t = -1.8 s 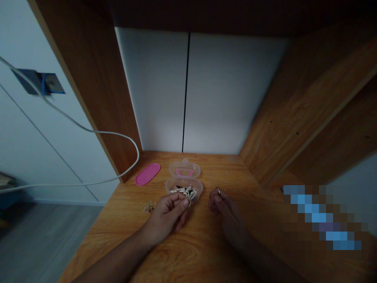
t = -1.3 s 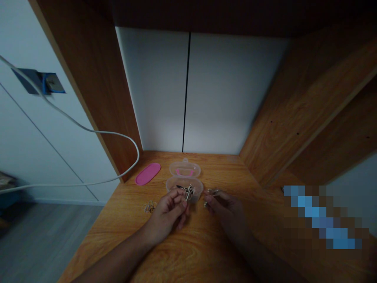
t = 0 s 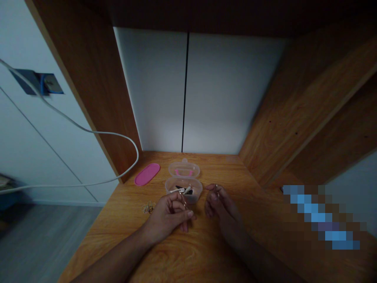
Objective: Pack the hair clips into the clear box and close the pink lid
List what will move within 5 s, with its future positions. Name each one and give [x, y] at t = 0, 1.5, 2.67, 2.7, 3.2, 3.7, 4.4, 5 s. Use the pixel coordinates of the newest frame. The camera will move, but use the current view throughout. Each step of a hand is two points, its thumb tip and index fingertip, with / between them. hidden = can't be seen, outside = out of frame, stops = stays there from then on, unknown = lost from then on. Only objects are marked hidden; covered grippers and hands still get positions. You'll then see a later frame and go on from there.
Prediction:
pink oval lid: [147, 175] [147, 175] [147, 175] [147, 175] [147, 175] [148, 171] [185, 189] [185, 190]
metal hair clip: [184, 201] [193, 210] [181, 186] [181, 186] [179, 189] [179, 189] hidden hidden
ornate metal hair clip: [217, 191] [197, 208] [184, 185] [183, 186] [183, 190] [183, 190] hidden hidden
left hand: [195, 212]/[186, 208] [197, 218]/[199, 215] [175, 189]/[178, 182] [174, 189]/[178, 181] [151, 195]/[156, 197] [150, 180]/[150, 177] [174, 200]/[184, 196] [174, 203]/[184, 197]
right hand: [213, 193]/[206, 191] [198, 211]/[202, 208] [201, 200]/[200, 193] [201, 200]/[200, 193] [203, 198]/[201, 192] [201, 199]/[197, 192] [199, 201]/[203, 190] [198, 201]/[195, 185]

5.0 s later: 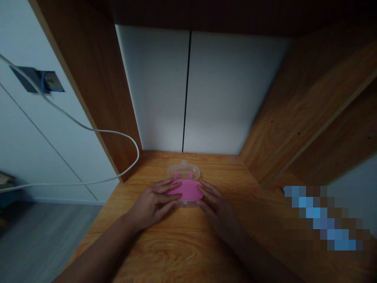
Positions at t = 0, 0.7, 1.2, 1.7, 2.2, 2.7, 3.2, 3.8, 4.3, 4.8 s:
small black hair ties: [151, 209] [151, 209] [151, 209] [151, 209] [151, 209] hidden hidden hidden hidden [193, 226]
right hand: [199, 201]/[196, 185] [201, 201]/[193, 187] [199, 201]/[191, 190] [202, 202]/[200, 183] [206, 197]/[203, 182] [206, 198]/[204, 182] [206, 197]/[204, 182] [207, 195]/[203, 184] [208, 195]/[204, 184] [195, 229]/[191, 223]

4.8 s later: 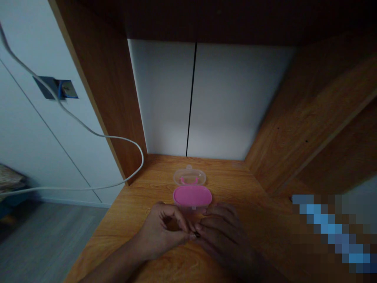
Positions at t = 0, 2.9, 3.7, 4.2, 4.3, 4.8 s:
small black hair ties: [197, 234] hidden [190, 251] [192, 250] [192, 247] [193, 246]
right hand: [200, 237]/[196, 231] [192, 252]/[187, 247] [195, 253]/[192, 254] [195, 252]/[197, 250] [197, 246]/[198, 245] [201, 243]/[198, 241]

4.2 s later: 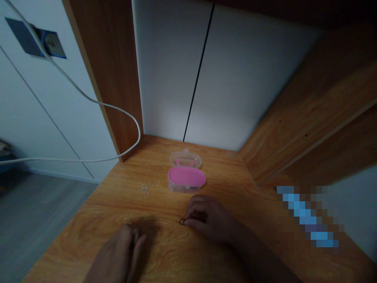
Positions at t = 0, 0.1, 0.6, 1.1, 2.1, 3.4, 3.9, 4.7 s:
small black hair ties: [182, 222] [183, 220] [183, 219] [182, 220] [198, 172] stops
small pale green hair ties: [146, 188] [146, 188] [146, 188] [146, 188] [146, 188] [147, 181] [151, 183] [176, 204]
right hand: [185, 224]/[187, 222] [188, 219]/[188, 219] [191, 217]/[189, 215] [186, 217]/[186, 219] [201, 171]/[201, 175] [176, 226]/[168, 227] [177, 222]/[169, 223] [180, 207]/[176, 207]

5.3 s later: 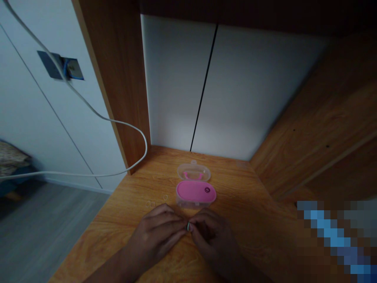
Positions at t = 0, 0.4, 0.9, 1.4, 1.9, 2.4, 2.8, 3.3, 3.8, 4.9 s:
small pale green hair ties: [188, 226] [186, 225] [184, 227] [189, 222] [202, 187] stops
small peach hair ties: [151, 204] [151, 204] hidden hidden hidden hidden [148, 204] [152, 206] [155, 210] [177, 227]
left hand: [184, 232]/[192, 227] [185, 228]/[190, 230] [183, 226]/[177, 225] [171, 215]/[169, 219] [146, 189]/[146, 189] [151, 204]/[155, 202] [145, 206]/[148, 205] [152, 206]/[151, 206] [154, 207]/[151, 210] [178, 222]/[174, 227]
right hand: [191, 225]/[190, 229] [192, 226]/[187, 225] [186, 232]/[181, 225] [194, 224]/[191, 221] [202, 186]/[203, 187] [185, 234]/[188, 243] [176, 259]/[181, 263] [178, 257]/[186, 261] [178, 256]/[185, 259] [179, 236]/[178, 225]

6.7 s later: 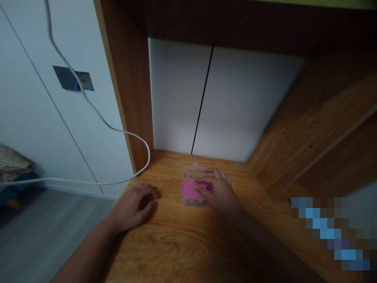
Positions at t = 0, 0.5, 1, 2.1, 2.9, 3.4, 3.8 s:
small yellow hair tie: [170, 197] [169, 203] [168, 210] [199, 221] [193, 227] [206, 195] [202, 189]
small yellow hair tie: hidden hidden hidden [191, 221] [192, 225] [206, 195] [202, 189]
left hand: [156, 201]/[158, 202] [154, 206]/[152, 210] [159, 196]/[158, 201] [191, 222]/[188, 218] [193, 226]/[187, 224] [180, 204]/[181, 210] [175, 201]/[177, 206]
right hand: [198, 185]/[196, 181] [168, 216]/[165, 202] [175, 220]/[168, 218] [197, 226]/[200, 222] [192, 230]/[191, 225] [208, 196]/[206, 194] [204, 190]/[203, 186]

